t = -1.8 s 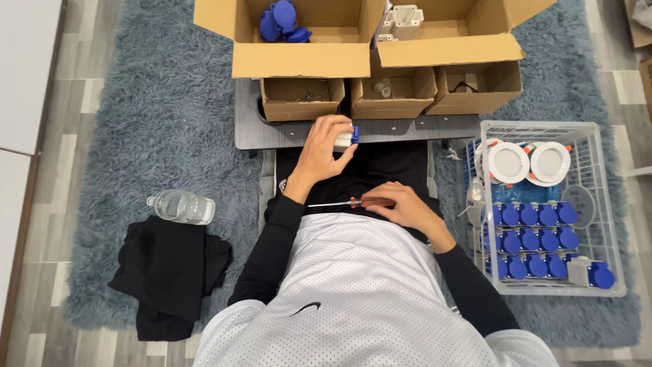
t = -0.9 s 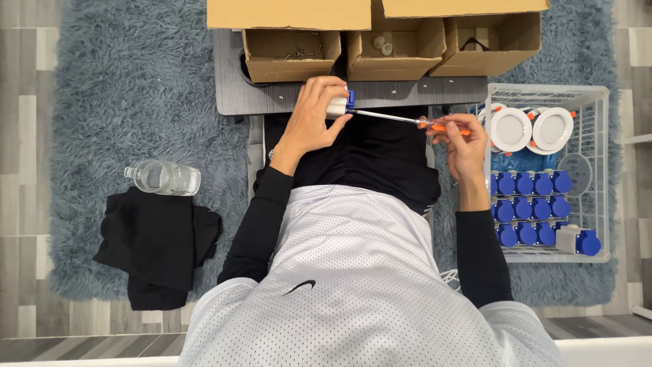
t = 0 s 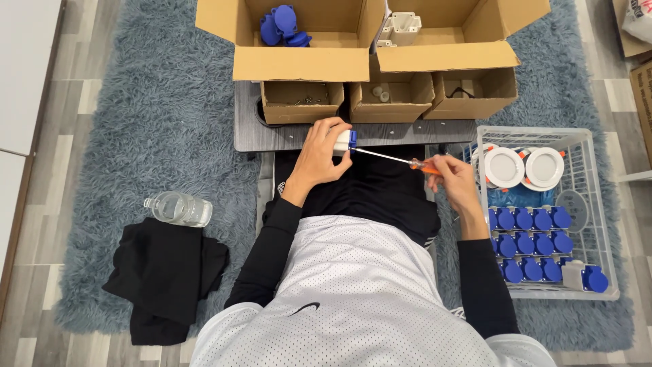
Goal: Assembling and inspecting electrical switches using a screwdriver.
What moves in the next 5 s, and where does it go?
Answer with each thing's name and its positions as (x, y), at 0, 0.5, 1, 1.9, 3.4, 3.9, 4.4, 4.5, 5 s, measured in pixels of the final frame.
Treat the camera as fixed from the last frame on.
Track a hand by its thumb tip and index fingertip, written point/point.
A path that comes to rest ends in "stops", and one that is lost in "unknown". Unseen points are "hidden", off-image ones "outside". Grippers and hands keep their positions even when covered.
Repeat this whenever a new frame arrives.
right hand: (439, 155)/(429, 157) (436, 152)/(425, 153) (441, 148)/(427, 153) (435, 158)/(438, 144) (439, 145)/(433, 144) (444, 141)/(433, 149) (442, 141)/(432, 144) stops

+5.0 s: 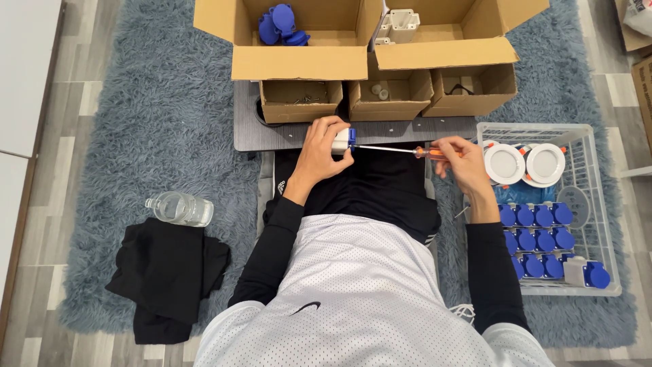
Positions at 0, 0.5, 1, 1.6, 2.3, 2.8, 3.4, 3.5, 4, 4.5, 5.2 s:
small metal screw: hidden hidden hidden hidden hidden hidden (357, 144) (356, 140) (323, 98) hidden hidden
left hand: (349, 152)/(349, 126) (350, 151)/(349, 126) (350, 152)/(349, 127) (351, 151)/(349, 127) (351, 149)/(348, 126) (349, 151)/(349, 125) (352, 143)/(347, 120) (352, 141)/(352, 121) (317, 99)/(317, 100) (343, 151)/(345, 119) (338, 155)/(350, 136)
right hand: (444, 142)/(437, 142) (444, 140)/(437, 142) (446, 140)/(436, 142) (444, 142)/(441, 140) (441, 148)/(437, 144) (440, 153)/(438, 148) (443, 155)/(443, 149) (444, 154)/(444, 148) (452, 152)/(450, 145) (450, 150)/(446, 141) (449, 148)/(444, 143)

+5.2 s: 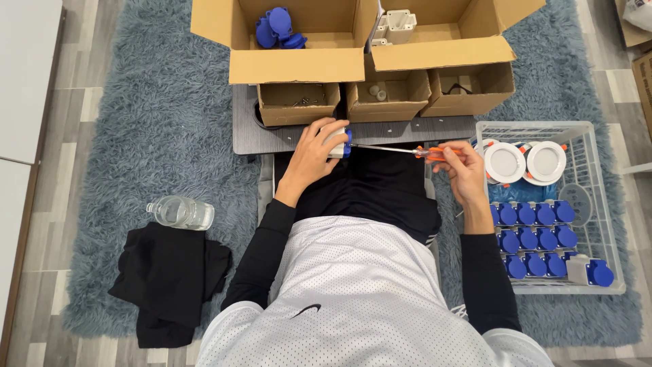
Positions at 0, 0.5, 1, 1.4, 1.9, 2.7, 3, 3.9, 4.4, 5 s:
left hand: (338, 156)/(350, 138) (349, 147)/(346, 143) (350, 144)/(346, 143) (350, 144)/(347, 138) (350, 140)/(348, 135) (349, 138)/(347, 135) (350, 138)/(348, 134) (347, 151)/(350, 134) stops
right hand: (449, 149)/(443, 144) (443, 149)/(437, 145) (441, 144)/(434, 144) (428, 159)/(432, 148) (431, 152)/(429, 146) (436, 145)/(425, 145) (430, 152)/(430, 143) (435, 145)/(429, 144) (440, 144)/(431, 145) (431, 155)/(436, 136)

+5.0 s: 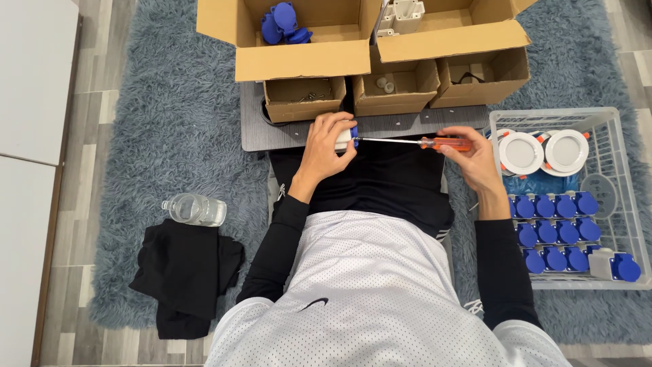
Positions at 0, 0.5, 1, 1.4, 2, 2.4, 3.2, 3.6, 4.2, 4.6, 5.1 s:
small metal screw: hidden hidden hidden hidden hidden (362, 137) (310, 96) hidden hidden hidden hidden
left hand: (353, 143)/(357, 124) (354, 142)/(357, 124) (354, 142)/(357, 124) (354, 142)/(357, 124) (355, 141)/(357, 124) (356, 137)/(360, 127) (311, 98)/(309, 100) (353, 141)/(345, 119) (351, 145)/(352, 123) (355, 140)/(351, 132) (354, 139)/(352, 133)
right hand: (441, 147)/(446, 127) (448, 141)/(451, 129) (452, 133)/(444, 135) (445, 139)/(447, 125) (447, 140)/(449, 127) (453, 137)/(451, 134) (463, 136)/(456, 132) (458, 138)/(456, 128) (463, 135)/(458, 131) (461, 136)/(456, 133) (456, 137)/(451, 133)

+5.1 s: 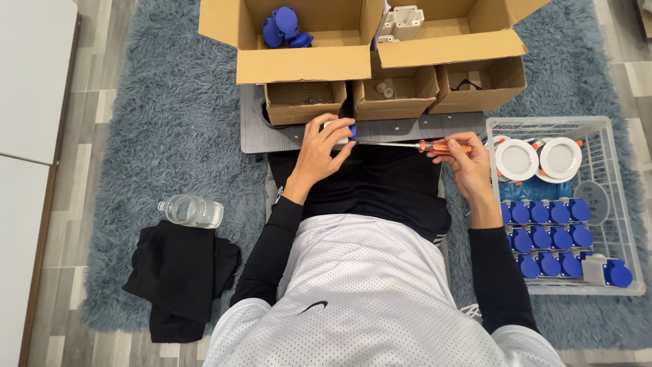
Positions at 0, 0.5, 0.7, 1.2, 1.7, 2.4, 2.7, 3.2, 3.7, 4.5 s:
right hand: (454, 141)/(450, 137) (453, 137)/(442, 143) (444, 144)/(440, 148) (450, 138)/(433, 137) (434, 153)/(438, 140) (445, 138)/(435, 140) (439, 146)/(442, 135) (439, 148)/(443, 134) (443, 143)/(442, 138) (438, 144)/(437, 133)

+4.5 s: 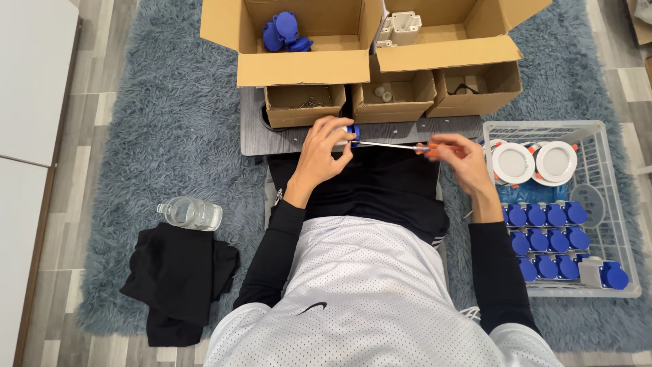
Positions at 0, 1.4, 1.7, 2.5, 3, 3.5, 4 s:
orange-handled screwdriver: (413, 148) (414, 149) (416, 147) (419, 147) (426, 144) (425, 139) (417, 152)
small metal screw: hidden hidden hidden (357, 139) (320, 105) hidden hidden
left hand: (348, 146)/(353, 139) (350, 145)/(354, 138) (351, 145)/(358, 135) (355, 139)/(359, 131) (319, 103)/(318, 95) (355, 145)/(350, 117) (350, 157)/(353, 137)
right hand: (436, 147)/(435, 135) (442, 145)/(438, 141) (436, 155)/(440, 141) (452, 143)/(446, 141) (460, 145)/(455, 140) (461, 146)/(456, 137) (456, 151)/(450, 146)

